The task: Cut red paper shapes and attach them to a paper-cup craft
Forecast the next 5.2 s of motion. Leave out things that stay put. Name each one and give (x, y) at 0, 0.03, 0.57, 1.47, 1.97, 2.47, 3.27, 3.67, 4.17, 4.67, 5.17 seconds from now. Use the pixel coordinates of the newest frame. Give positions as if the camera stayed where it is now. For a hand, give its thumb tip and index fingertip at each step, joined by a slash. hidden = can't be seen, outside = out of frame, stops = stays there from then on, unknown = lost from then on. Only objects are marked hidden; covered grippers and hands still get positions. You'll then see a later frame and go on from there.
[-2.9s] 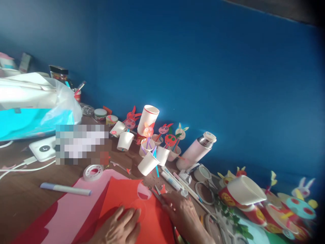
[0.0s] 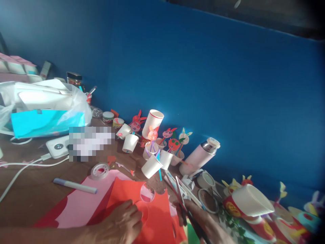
black-handled scissors: (186, 211) (185, 211) (176, 214) (150, 224) (169, 209) (160, 202) (152, 209) (150, 211) stops
small red paper scrap: (111, 160) (111, 160) (112, 158) (113, 156) (135, 155) (146, 176) (146, 181) (145, 187) (144, 189) stops

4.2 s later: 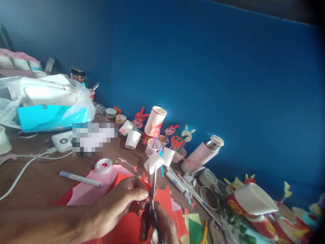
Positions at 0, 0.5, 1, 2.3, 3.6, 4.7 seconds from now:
black-handled scissors: (152, 206) (152, 206) (152, 206) (151, 213) stops
right hand: (150, 232)/(140, 210) (150, 228)/(143, 207) (152, 233)/(143, 212) (149, 233)/(143, 214) stops

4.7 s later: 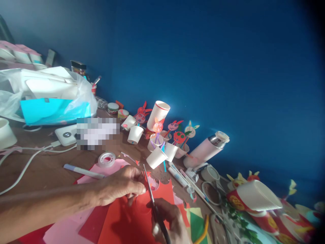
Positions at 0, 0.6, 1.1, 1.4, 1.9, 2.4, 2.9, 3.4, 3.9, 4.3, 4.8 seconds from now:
left hand: (145, 190)/(144, 190) (147, 189)/(143, 189) (146, 187)/(144, 186) (147, 185)/(144, 187) (148, 186)/(146, 189) (148, 188)/(147, 190) (148, 187)/(145, 189) (148, 185)/(145, 187) (150, 178)/(146, 182) (147, 182)/(146, 183) (146, 183)/(145, 181)

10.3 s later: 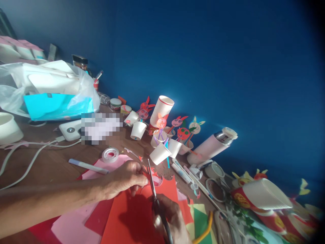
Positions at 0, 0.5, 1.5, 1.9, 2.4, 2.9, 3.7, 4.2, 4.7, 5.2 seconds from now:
black-handled scissors: (155, 199) (156, 198) (157, 197) (156, 198) (155, 198) (155, 198) (168, 191) (165, 195) (174, 190) (171, 190)
small red paper scrap: (149, 178) (148, 179) (151, 176) (149, 175) (148, 176) (148, 176) (149, 182) (149, 204) (154, 199) (156, 198)
left hand: (149, 181)/(153, 181) (147, 183)/(150, 185) (151, 179)/(146, 182) (150, 178)/(147, 180) (148, 179)/(145, 181) (148, 179)/(145, 180) (149, 186)/(145, 188) (144, 213)/(145, 214) (153, 199)/(152, 203) (156, 199)/(152, 200)

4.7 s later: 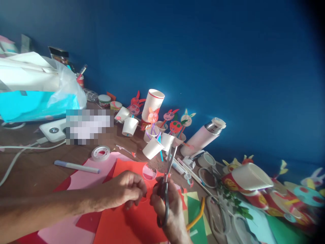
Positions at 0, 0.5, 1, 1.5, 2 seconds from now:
black-handled scissors: (166, 182) (163, 182) (152, 189) (148, 192) (148, 192)
small red paper scrap: (146, 192) (148, 191) (145, 171) stops
left hand: (144, 193)/(144, 197) (148, 193)/(144, 194) (144, 174)/(141, 175) (145, 176)/(145, 176) (146, 176)/(146, 177)
right hand: (153, 194)/(157, 184) (150, 195)/(154, 184) (147, 208)/(145, 191) (143, 211)/(140, 193) (143, 210)/(142, 192)

